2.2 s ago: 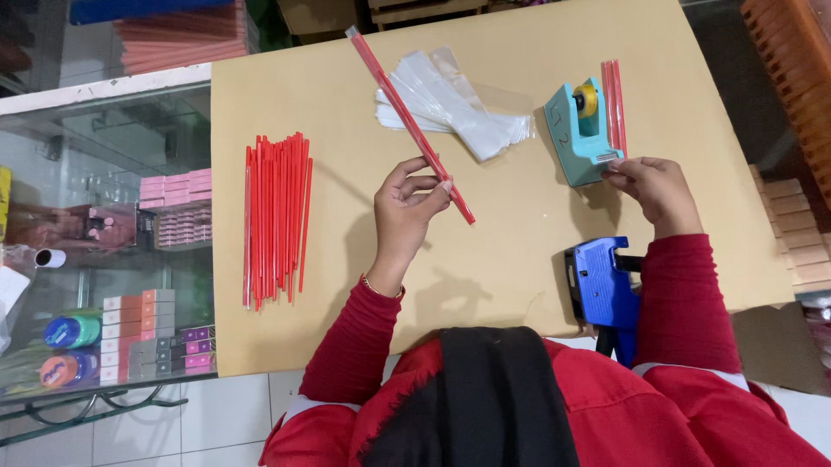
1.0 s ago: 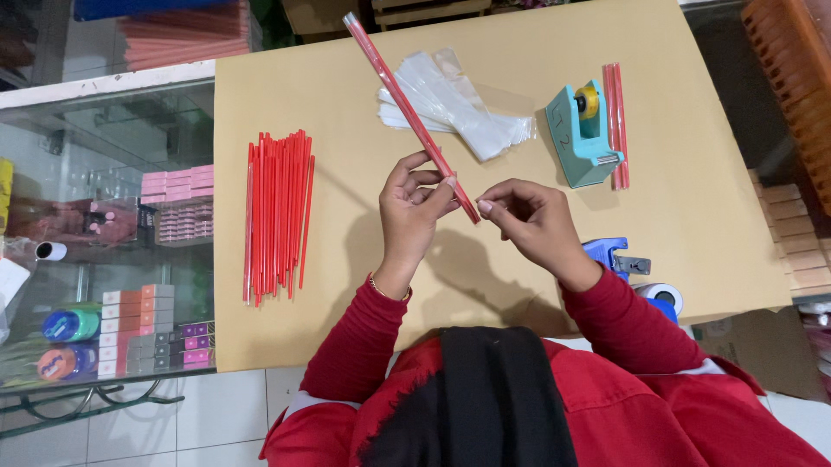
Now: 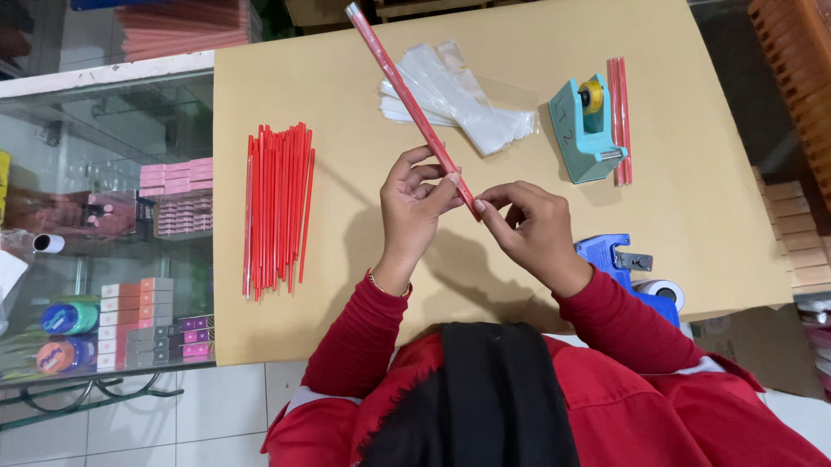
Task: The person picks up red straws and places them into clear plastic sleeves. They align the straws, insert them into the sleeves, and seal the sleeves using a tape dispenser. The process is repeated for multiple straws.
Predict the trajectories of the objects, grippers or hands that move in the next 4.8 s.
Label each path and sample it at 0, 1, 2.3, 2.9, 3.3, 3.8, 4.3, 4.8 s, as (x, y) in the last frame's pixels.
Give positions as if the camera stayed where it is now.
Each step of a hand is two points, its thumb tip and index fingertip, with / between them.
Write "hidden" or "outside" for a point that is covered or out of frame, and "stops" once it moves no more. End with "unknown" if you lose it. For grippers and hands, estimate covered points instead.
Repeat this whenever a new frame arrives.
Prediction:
red straws in clear sleeve: (414, 113) (428, 112) (474, 193) (484, 206) (482, 201) (484, 200) (485, 203) (485, 207)
left hand: (457, 175)/(441, 149) (462, 182)/(449, 151) (480, 215)/(472, 189) (487, 211)/(483, 198) (488, 192)/(491, 182) (484, 193)/(483, 179) (487, 195)/(490, 182) (490, 190)/(490, 188)
right hand: (483, 201)/(480, 199) (472, 232)/(472, 225) (468, 178)/(474, 169) (488, 176)/(486, 176) (498, 185)/(492, 163) (490, 181)/(501, 172) (490, 183)/(500, 178) (494, 182)/(499, 182)

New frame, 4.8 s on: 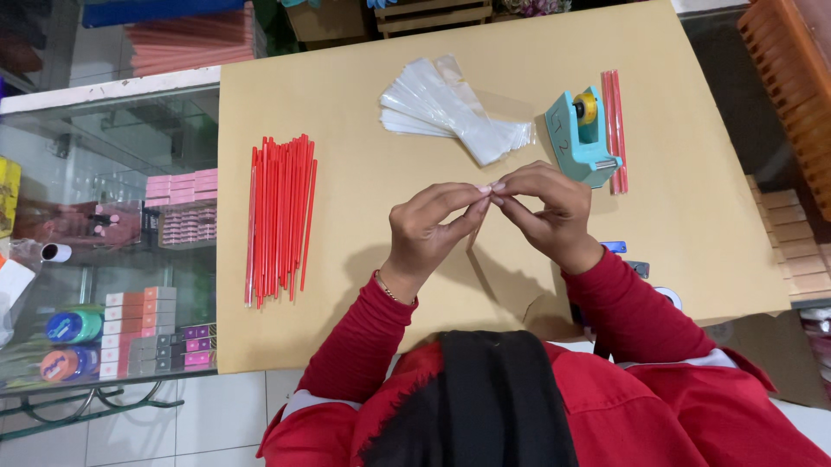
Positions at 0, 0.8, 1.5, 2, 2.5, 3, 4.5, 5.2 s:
left hand: (486, 199)/(486, 197) (490, 194)/(484, 168) (490, 197)/(491, 190) (482, 190)/(486, 188) stops
right hand: (491, 192)/(495, 191) (495, 194)/(499, 189) (504, 192)/(501, 179) (491, 186)/(493, 178) (493, 177)/(488, 186) (493, 190)/(496, 182) (494, 185)/(498, 183) (555, 157)/(541, 146)

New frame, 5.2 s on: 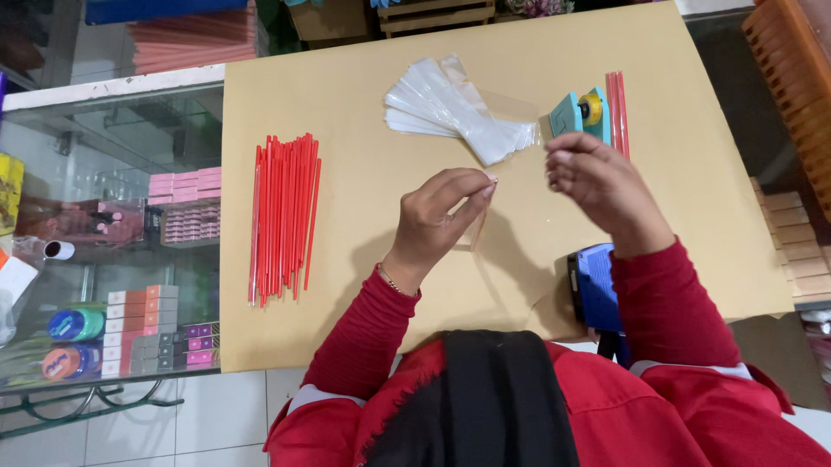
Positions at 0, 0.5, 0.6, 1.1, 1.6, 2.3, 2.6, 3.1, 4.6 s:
left hand: (489, 186)/(492, 186) (469, 180)/(477, 174) (473, 183)/(479, 175) (475, 185)/(481, 178) (476, 190)/(482, 181) (490, 194)/(493, 191) (495, 197)/(499, 195) (494, 196)/(498, 197) (503, 201)/(504, 191)
right hand: (562, 158)/(548, 147) (626, 159)/(616, 158) (619, 158)/(618, 157) (624, 168)/(619, 178) (611, 176)/(604, 178) (560, 177)/(558, 173) (510, 184)/(507, 177) (511, 183)/(511, 168) (517, 191)/(512, 173)

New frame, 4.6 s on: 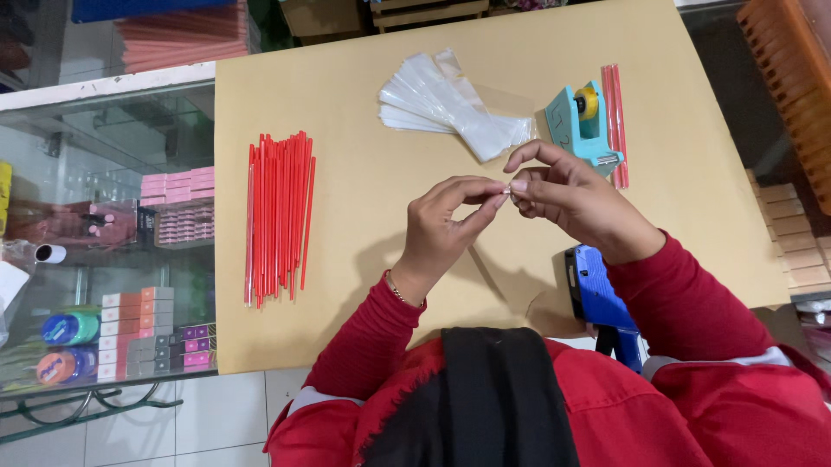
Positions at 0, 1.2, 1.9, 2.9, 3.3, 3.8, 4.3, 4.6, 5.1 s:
red straws in clear sleeve: (488, 214) (490, 209) (475, 222) (485, 228) (487, 213) (514, 179) (502, 205) (506, 202) (517, 159)
left hand: (500, 196)/(501, 186) (494, 196)/(493, 186) (478, 200)/(479, 194) (487, 203)/(460, 174) (494, 212)/(473, 183) (485, 224)/(488, 223) (491, 237)/(496, 236) (492, 236)/(496, 231) (485, 218)/(479, 194)
right hand: (515, 186)/(509, 168) (496, 183)/(499, 180) (478, 204)/(483, 200) (502, 178)/(480, 189) (494, 174)/(475, 183) (540, 113)/(521, 115) (502, 169)/(520, 107) (545, 126)/(530, 106) (505, 177)/(510, 165)

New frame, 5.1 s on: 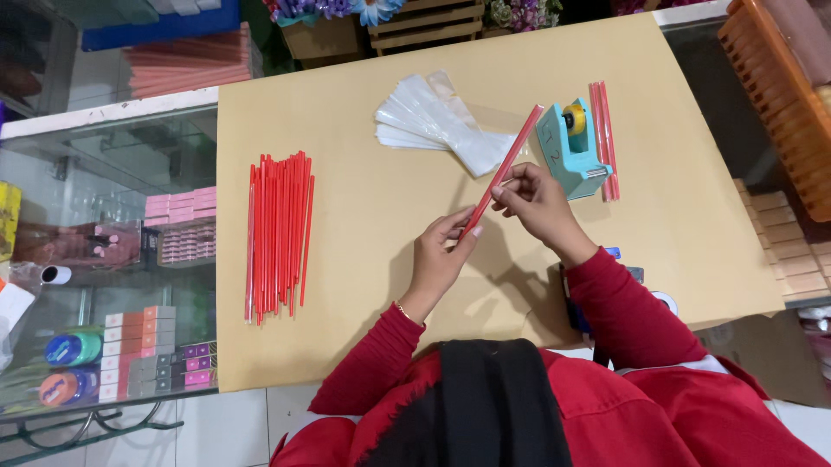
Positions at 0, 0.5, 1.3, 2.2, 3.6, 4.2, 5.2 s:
red straws in clear sleeve: (500, 174) (481, 141) (624, 132) (584, 136) stops
clear plastic sleeve: hidden hidden hidden (461, 112) (472, 151) (444, 203) (407, 188)
left hand: (478, 230)/(471, 207) (484, 211)/(469, 187) (441, 242)/(436, 224) (430, 235)/(431, 218) (418, 240)/(423, 229) (440, 209)/(428, 164) (383, 209)/(380, 201)
right hand: (496, 191)/(501, 179) (494, 235)/(494, 212) (620, 177)/(622, 170) (473, 113)/(478, 112) (475, 141)/(489, 128) (447, 183)/(443, 186) (452, 190)/(447, 166)

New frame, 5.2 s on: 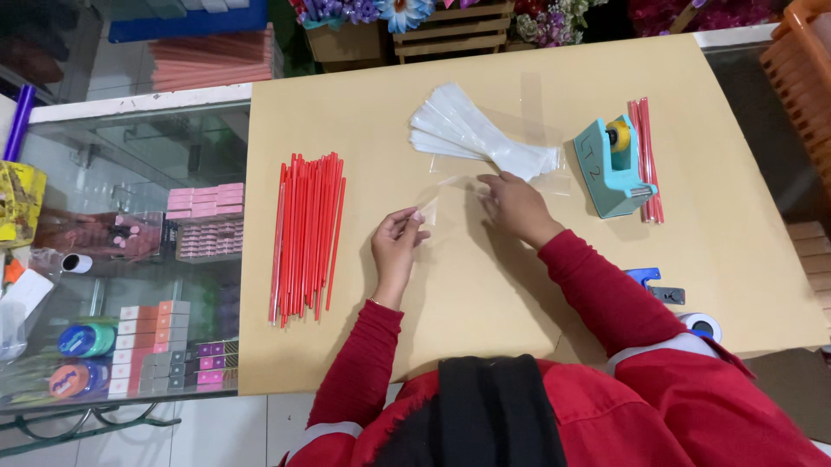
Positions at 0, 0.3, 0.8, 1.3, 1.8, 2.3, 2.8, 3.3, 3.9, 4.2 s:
clear plastic sleeve: (444, 197) (454, 218) (460, 226) (460, 226) (460, 226) (460, 226) (469, 231) (476, 228) (466, 245) (471, 255)
pair of red straws: hidden hidden (335, 242) (334, 237) (365, 228) (397, 236) (415, 241) (450, 225) (433, 195) (419, 201)
left hand: (417, 217)/(414, 209) (451, 237)/(438, 217) (355, 236)/(333, 226) (351, 229)/(332, 223) (369, 231)/(357, 233) (400, 240)/(395, 237) (423, 249)/(410, 243) (447, 234)/(444, 223) (423, 197)/(416, 199) (421, 199)/(412, 193)
right hand: (487, 201)/(481, 177) (460, 202)/(457, 192) (463, 202)/(474, 174) (468, 199)/(474, 176) (474, 199)/(481, 174) (452, 217)/(450, 203) (469, 212)/(469, 201) (476, 177)/(478, 168) (479, 211)/(485, 210) (465, 222)/(471, 218)

